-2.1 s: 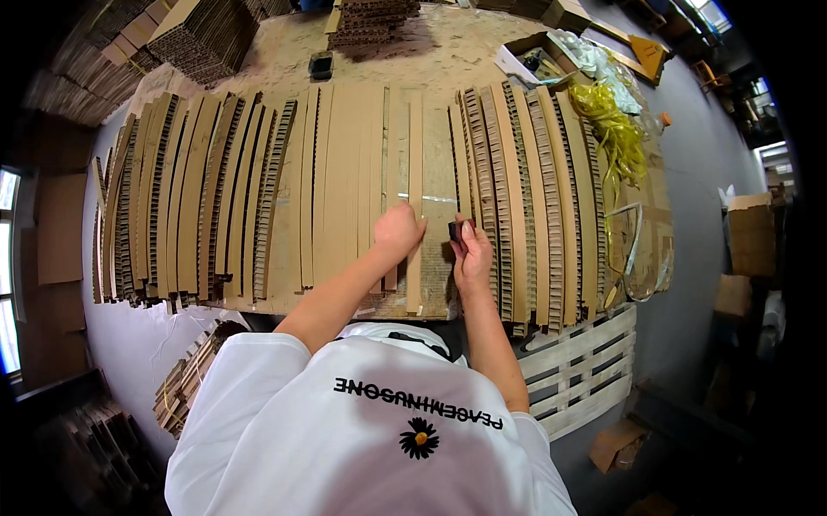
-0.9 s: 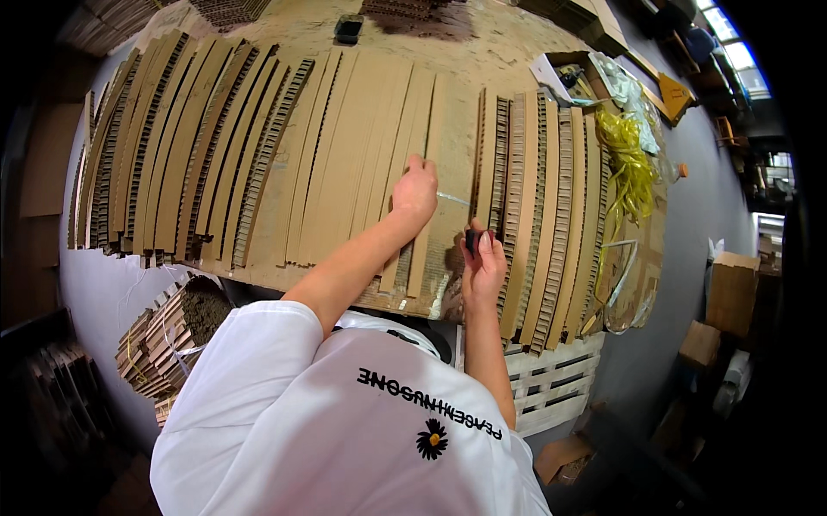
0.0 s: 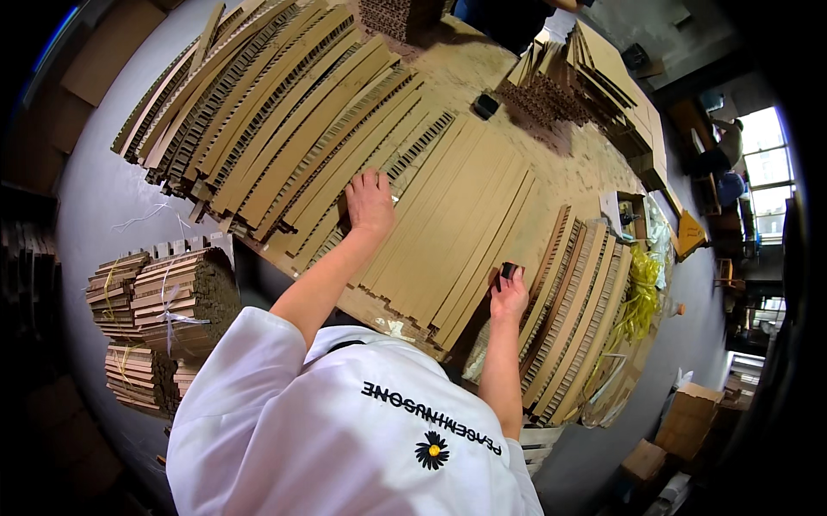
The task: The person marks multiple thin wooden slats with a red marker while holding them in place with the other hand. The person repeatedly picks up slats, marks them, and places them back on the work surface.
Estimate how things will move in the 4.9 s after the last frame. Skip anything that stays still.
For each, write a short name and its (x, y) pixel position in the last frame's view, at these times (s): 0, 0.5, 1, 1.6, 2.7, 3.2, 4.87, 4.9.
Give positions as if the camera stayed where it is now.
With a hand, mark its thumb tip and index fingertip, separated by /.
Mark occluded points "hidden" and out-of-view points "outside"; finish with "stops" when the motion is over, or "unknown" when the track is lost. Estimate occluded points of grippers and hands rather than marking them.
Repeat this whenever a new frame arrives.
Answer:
red and black hand stamp: (508, 271) (506, 278) (505, 276) (477, 256) (492, 135) (449, 115) (460, 114) (450, 123)
small bunch of honeycomb cardboard strips: (375, 188) (375, 182) (233, 96) (226, 100) hidden hidden hidden hidden
wide batch of flat cardboard strips: (428, 209) (428, 209) (428, 209) (402, 202) stops
left hand: (384, 198)/(382, 176) (375, 194)/(373, 174) (275, 84)/(270, 65) (378, 212)/(365, 189) (401, 202)/(376, 180) (401, 210)/(380, 189) (398, 217)/(376, 195) (398, 217)/(377, 195)
right hand: (520, 268)/(512, 264) (519, 274)/(513, 268) (517, 270)/(514, 266) (488, 248)/(485, 251) (500, 127)/(496, 127) (452, 106)/(449, 104) (463, 112)/(461, 109) (454, 120)/(452, 116)

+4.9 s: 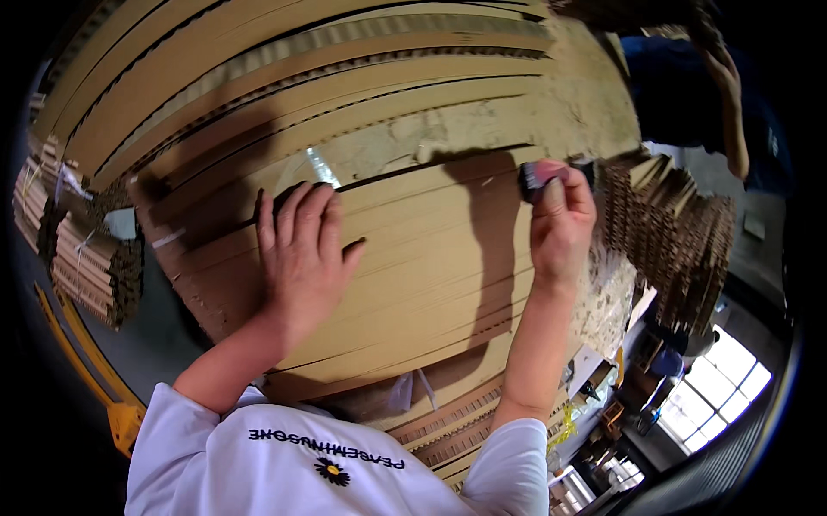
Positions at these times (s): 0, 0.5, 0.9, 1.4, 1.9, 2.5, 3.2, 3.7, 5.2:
red and black hand stamp: (540, 179) (450, 189) (435, 192) (432, 191) (430, 190) (521, 181) (477, 202) (473, 202) (471, 227)
left hand: (349, 246)/(336, 198) (356, 260)/(341, 205) (355, 262)/(340, 205) (352, 262)/(338, 204) (350, 261)/(365, 221) (348, 258)/(369, 231) stops
right hand: (550, 181)/(552, 172) (443, 198)/(452, 180) (431, 203)/(441, 183) (428, 199)/(438, 181) (426, 198)/(435, 177) (493, 194)/(504, 173) (474, 216)/(480, 193) (471, 213)/(476, 192) (469, 238)/(474, 219)

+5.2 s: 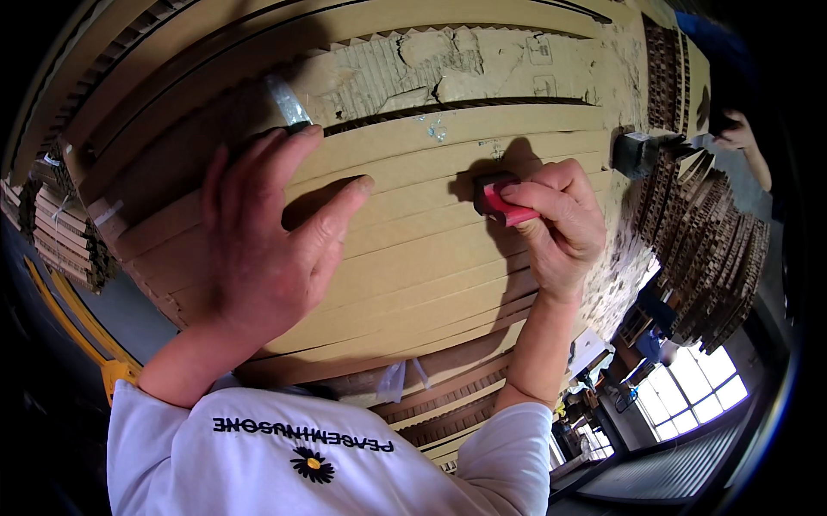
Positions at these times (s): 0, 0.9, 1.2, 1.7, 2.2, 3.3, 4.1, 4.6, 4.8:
red and black hand stamp: (504, 200) (496, 194) (494, 193) (526, 216) (508, 207) (504, 200) (514, 230) (509, 224) (508, 223)
left hand: (319, 225)/(352, 187) (320, 225)/(351, 188) (325, 225)/(353, 181) (313, 210)/(336, 130) (316, 233)/(342, 188) (291, 239)/(345, 172) (284, 241)/(340, 168) (328, 280)/(344, 156) (327, 277)/(339, 150)
right hand: (498, 213)/(509, 189) (491, 203)/(499, 182) (490, 199)/(496, 181) (521, 224)/(537, 208) (505, 214)/(513, 199) (513, 203)/(519, 195) (510, 235)/(518, 223) stops

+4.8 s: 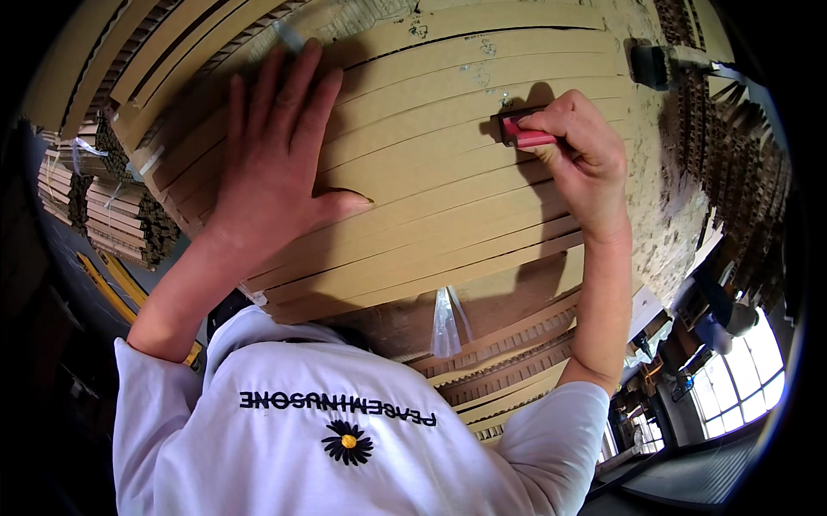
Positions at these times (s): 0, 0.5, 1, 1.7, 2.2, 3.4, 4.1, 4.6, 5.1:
red and black hand stamp: (523, 128) (565, 124) (558, 186) (557, 180) (567, 178) (483, 111) (476, 105) (523, 131) (511, 140)
wide batch of flat cardboard strips: (385, 99) (367, 112) (377, 83) hidden hidden hidden hidden hidden hidden
narrow batch of flat cardboard strips: (420, 227) (420, 227) (420, 227) (420, 227) (396, 166) (380, 176) stops
left hand: (350, 200)/(337, 67) (348, 167)/(339, 48) (361, 156)/(359, 35) (343, 176)/(359, 64) (323, 263)/(340, 175) (311, 264)/(323, 192) (312, 263)/(321, 188) (308, 262)/(324, 183) unknown
right hand: (524, 139)/(526, 123) (572, 138)/(579, 127) (560, 190)/(569, 178) (559, 186)/(569, 175) (557, 182)/(574, 169) (478, 123)/(485, 97) (472, 114)/(478, 94) (524, 142)/(535, 122) (505, 149)/(512, 128)

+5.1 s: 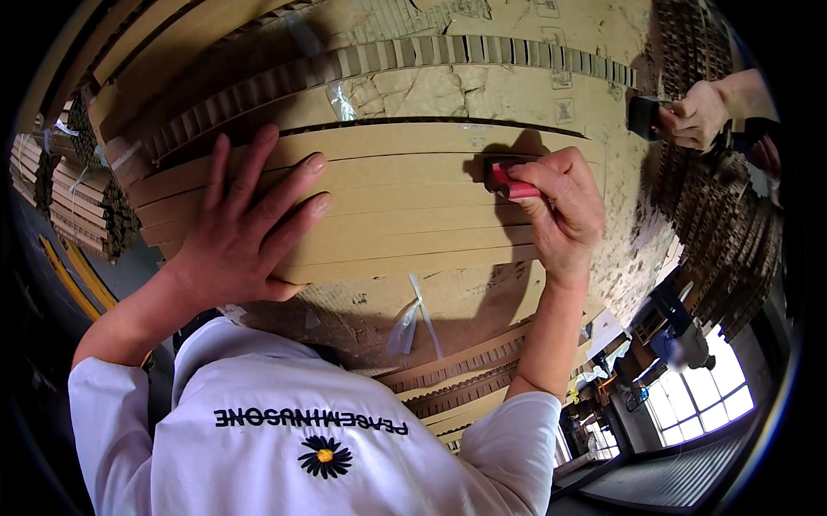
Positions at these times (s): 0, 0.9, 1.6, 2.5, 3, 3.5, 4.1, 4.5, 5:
red and black hand stamp: (512, 179) (506, 173) (487, 210) (478, 206) (477, 207) (593, 206) (511, 226) stops
right hand: (503, 187)/(515, 168) (507, 180)/(506, 164) (489, 217)/(499, 200) (479, 215)/(487, 194) (474, 217)/(481, 198) (571, 220)/(589, 204) (507, 237)/(515, 219) stops

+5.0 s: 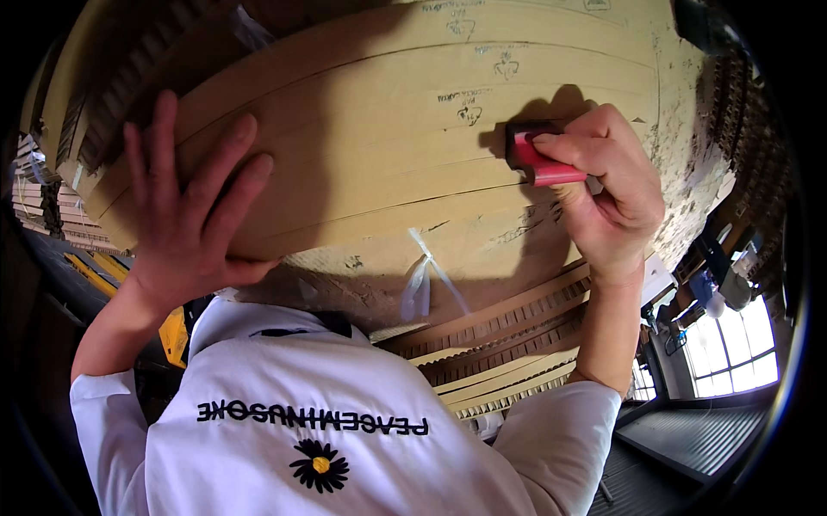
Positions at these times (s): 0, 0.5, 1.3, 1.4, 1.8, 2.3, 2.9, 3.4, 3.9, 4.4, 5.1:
red and black hand stamp: (541, 155) (634, 181) (484, 189) (484, 188) (486, 189) (498, 184) (522, 209) (513, 211) (512, 207) (602, 203) (372, 279)
narrow batch of flat cardboard strips: (346, 129) (346, 129) (346, 129) (346, 129) (346, 129) (346, 129) (346, 129) (346, 129) (346, 129) (346, 129) (341, 155)
left hand: (265, 243)/(255, 156) (260, 241)/(266, 153) (267, 248)/(271, 152) (266, 247)/(272, 152) (268, 244)/(270, 153) (269, 238)/(274, 146) (259, 229)/(270, 145) (263, 231)/(265, 144) (268, 227)/(245, 131) (271, 219)/(259, 134) (261, 180)/(265, 73)
right hand: (534, 165)/(543, 141) (594, 186)/(619, 163) (483, 199)/(489, 175) (483, 198)/(490, 175) (482, 198)/(484, 178) (507, 200)/(514, 181) (517, 220)/(524, 201) (507, 221)/(515, 204) (507, 215)/(517, 206) (613, 209)/(612, 198) (395, 300)/(402, 247)

